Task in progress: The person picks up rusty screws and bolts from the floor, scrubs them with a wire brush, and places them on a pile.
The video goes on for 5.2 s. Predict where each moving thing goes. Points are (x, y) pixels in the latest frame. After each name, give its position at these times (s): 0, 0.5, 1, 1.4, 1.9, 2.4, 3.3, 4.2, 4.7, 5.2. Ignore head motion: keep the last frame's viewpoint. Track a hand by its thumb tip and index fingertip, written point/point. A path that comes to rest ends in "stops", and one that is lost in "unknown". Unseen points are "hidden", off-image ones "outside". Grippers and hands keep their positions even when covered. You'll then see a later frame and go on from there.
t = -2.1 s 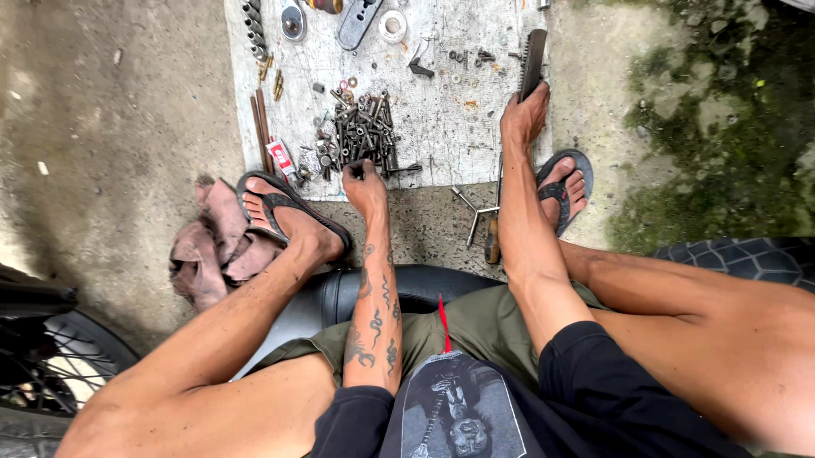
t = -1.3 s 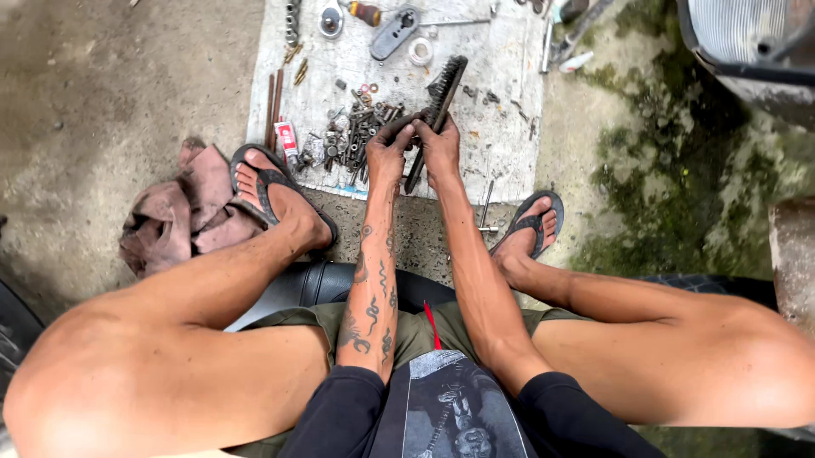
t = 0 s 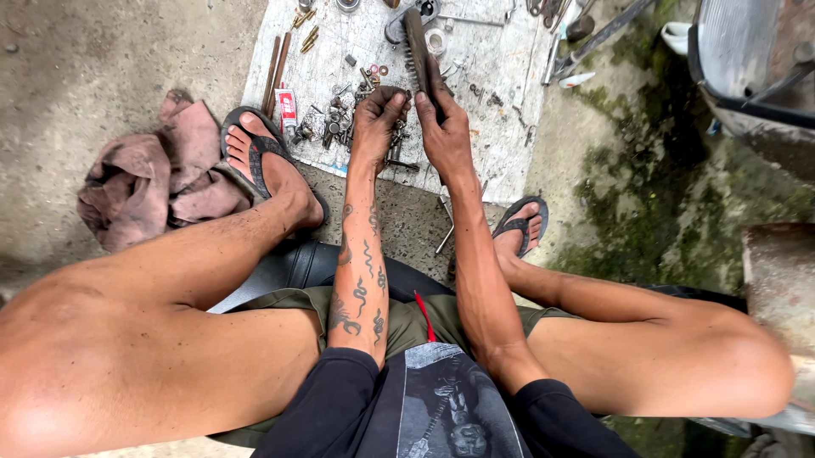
wire brush: (425, 87) (429, 71) (422, 71) (401, 94) (472, 91) (424, 122) (494, 111) (504, 73) (472, 78) (469, 61)
small rusty bolt: (407, 95) (409, 78) (405, 84) (363, 75) (420, 69) (387, 70) hidden hidden hidden hidden
small rusty screw: hidden hidden hidden hidden hidden hidden (408, 108) (468, 71) (446, 70) (434, 64)
left hand: (404, 96)/(406, 99) (409, 80)/(407, 88) (404, 86)/(406, 92) (356, 74)/(361, 82) (415, 63)/(420, 68) (385, 68)/(385, 76) (416, 112)/(413, 110) (463, 73)/(464, 73) (443, 71)/(441, 61) (435, 68)/(429, 59)
right hand: (419, 96)/(431, 58) (421, 96)/(444, 58) (418, 91)/(428, 60) (395, 108)/(398, 77) (470, 87)/(489, 60) (408, 123)/(426, 108) (484, 124)/(497, 113) (470, 75)/(479, 70) (475, 60)/(463, 58) (473, 68)/(477, 47)

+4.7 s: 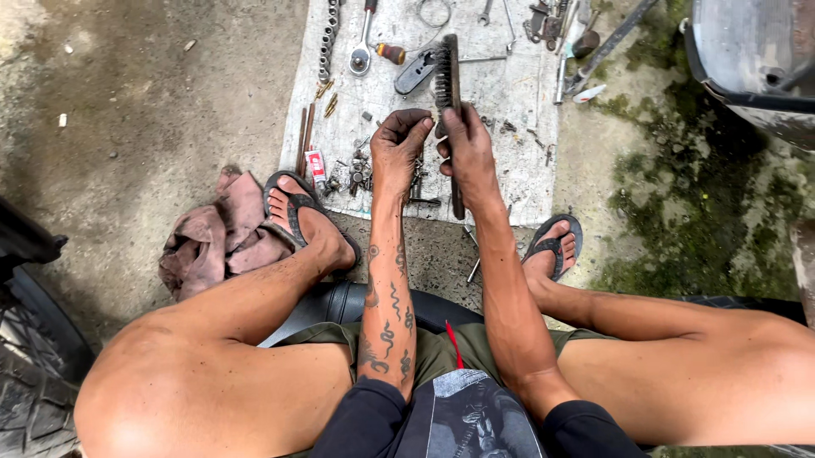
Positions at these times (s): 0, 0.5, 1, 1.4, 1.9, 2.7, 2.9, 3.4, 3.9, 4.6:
wire brush: (452, 125) (446, 111) (468, 123) (466, 122) (451, 119) (486, 169) (501, 149) (483, 136) (458, 159) (434, 143)
shiny metal washer: hidden hidden hidden hidden hidden hidden hidden hidden (421, 160) (415, 145)
left hand: (429, 121)/(427, 114) (422, 120)/(417, 113) (425, 124)/(423, 114) (425, 124)/(424, 118) (419, 118)/(418, 118) (395, 172)/(395, 171) (390, 170)/(389, 168) (409, 160)/(412, 156) (423, 162)/(423, 158) (416, 144)/(413, 146)
right hand: (449, 110)/(443, 108) (448, 117)/(453, 97) (439, 128)/(438, 118) (434, 124)/(438, 120) (454, 118)/(447, 101) (464, 172)/(475, 175) (486, 153)/(500, 149) (480, 147)/(488, 134) (440, 153)/(445, 154) (434, 137)/(429, 135)

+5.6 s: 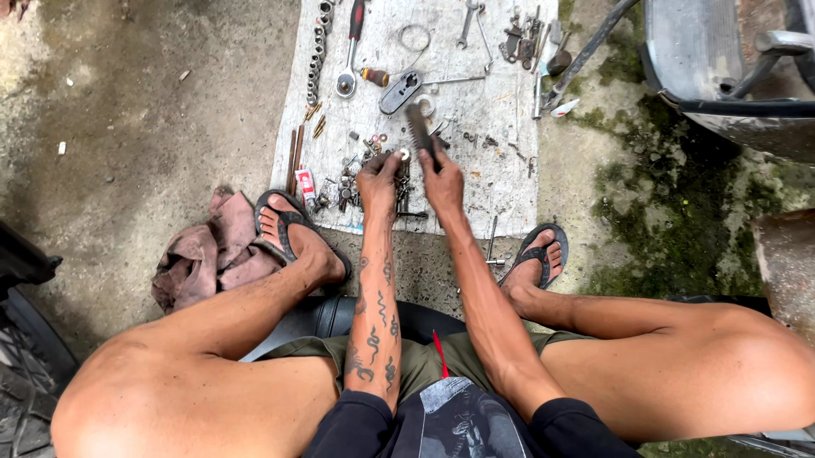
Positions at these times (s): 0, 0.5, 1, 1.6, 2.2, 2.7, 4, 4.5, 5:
wire brush: (429, 155) (433, 160) (427, 159) (425, 169) (479, 185) (493, 190) (498, 191) (446, 164) (459, 166)
left hand: (398, 154)/(398, 158) (404, 158)/(406, 160) (406, 157)/(407, 162) (400, 166)/(401, 166) (393, 177)/(399, 176) (427, 163)/(427, 159) (462, 154)/(455, 148) (424, 168)/(418, 170) (434, 160)/(430, 152)
right hand: (422, 158)/(429, 144) (414, 151)/(418, 159) (408, 155)/(414, 161) (409, 163)/(415, 169) (468, 172)/(471, 182) (492, 183)/(491, 193) (492, 179)/(489, 188) (429, 160)/(433, 161) (439, 158)/(445, 157)

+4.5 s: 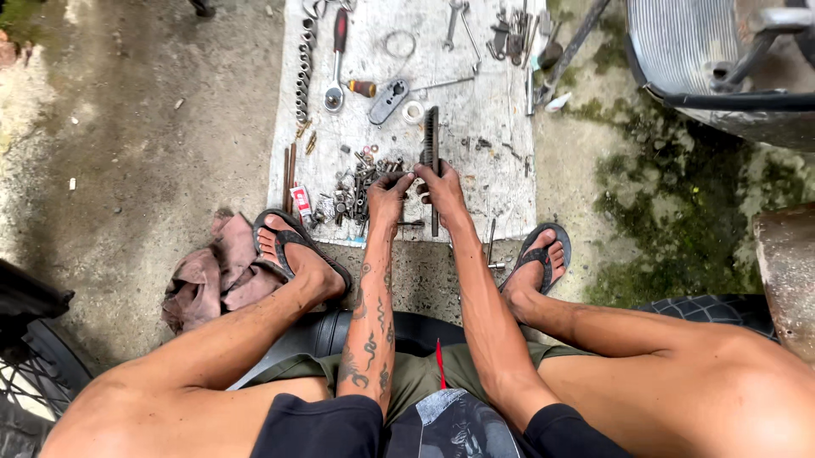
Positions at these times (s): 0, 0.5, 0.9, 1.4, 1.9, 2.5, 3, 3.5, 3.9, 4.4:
wire brush: (433, 169) (445, 171) (432, 162) (420, 160) (408, 149) (413, 146) (495, 170) (476, 202) stops
small dark nut: (414, 173) (421, 166) (406, 155) (396, 150) (397, 153) (394, 149) (347, 165) (361, 147) hidden hidden
left hand: (414, 174)/(408, 176) (419, 167)/(415, 159) (407, 164)/(403, 150) (395, 154)/(392, 142) (399, 161)/(396, 153) (390, 154)/(392, 149) (346, 166)/(354, 177) (365, 148)/(370, 153) (350, 103)/(344, 94) (355, 95)/(349, 94)
right hand: (415, 167)/(421, 167) (424, 164)/(431, 162) (406, 154)/(415, 156) (434, 141)/(409, 139) (411, 143)/(422, 114) (415, 138)/(428, 112) (490, 149)/(492, 160) (467, 188)/(474, 194) (471, 185)/(482, 192) (472, 188)/(480, 198)

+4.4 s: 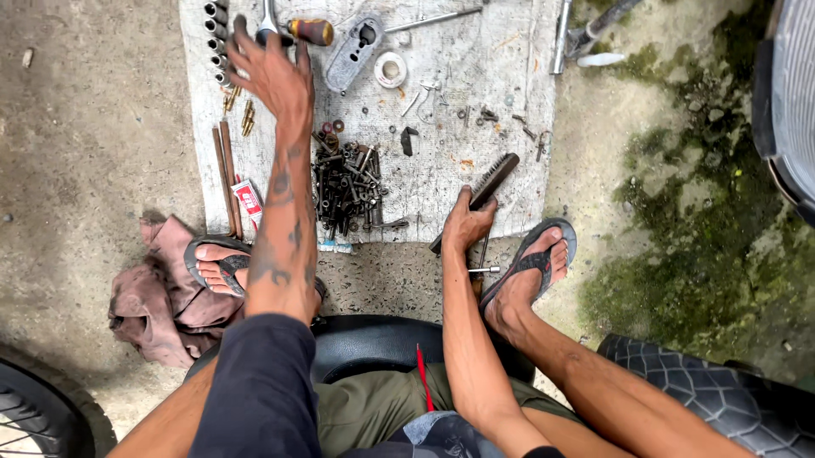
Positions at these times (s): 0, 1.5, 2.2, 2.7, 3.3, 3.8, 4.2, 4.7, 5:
wire brush: (475, 202) (461, 129) (465, 148) (419, 306) (365, 334) (366, 294) (374, 287) (401, 290) (399, 303)
small metal nut: hidden hidden (365, 247) (360, 304) (342, 320) (350, 284) (342, 273) (361, 273) (365, 294)
left hand: (297, 45)/(287, 45) (438, 234)/(427, 222) (376, 253)/(376, 247) (365, 338)/(359, 305) (346, 331)/(334, 307) (351, 294)/(343, 276) (347, 282)/(340, 267) (359, 278)/(360, 257) (365, 304)/(362, 276)
right hand: (468, 187)/(477, 195) (446, 131)/(453, 128) (451, 155)/(463, 147) (375, 302)/(375, 294) (359, 345)/(368, 301) (365, 301)/(362, 269) (379, 301)/(384, 260) (362, 294)/(369, 280) (373, 302)/(380, 297)

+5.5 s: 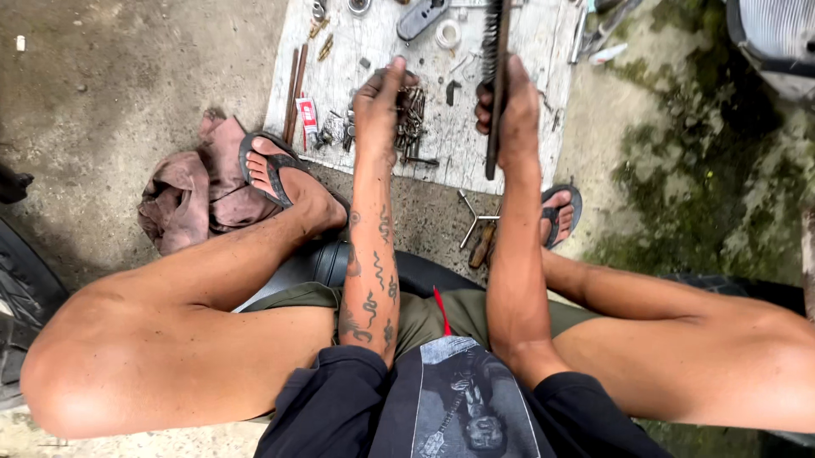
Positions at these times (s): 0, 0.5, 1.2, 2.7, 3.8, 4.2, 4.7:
wire brush: (497, 81) (535, 106) (500, 107) (483, 71) (444, 82) (471, 86) (472, 83)
small rusty fastener: hidden hidden (414, 128) (439, 79) (421, 75) (436, 77) (431, 79)
left hand: (399, 65)/(410, 80) (410, 167)/(422, 160) (416, 132)/(414, 133) (433, 85)/(435, 80) (412, 82)/(423, 79) (435, 80)/(431, 76) (421, 75)/(428, 75)
right hand: (512, 57)/(486, 75) (529, 83)/(527, 93) (507, 80)/(494, 93) (459, 70)/(472, 67) (434, 83)/(440, 61) (442, 80)/(453, 75) (445, 77)/(452, 68)

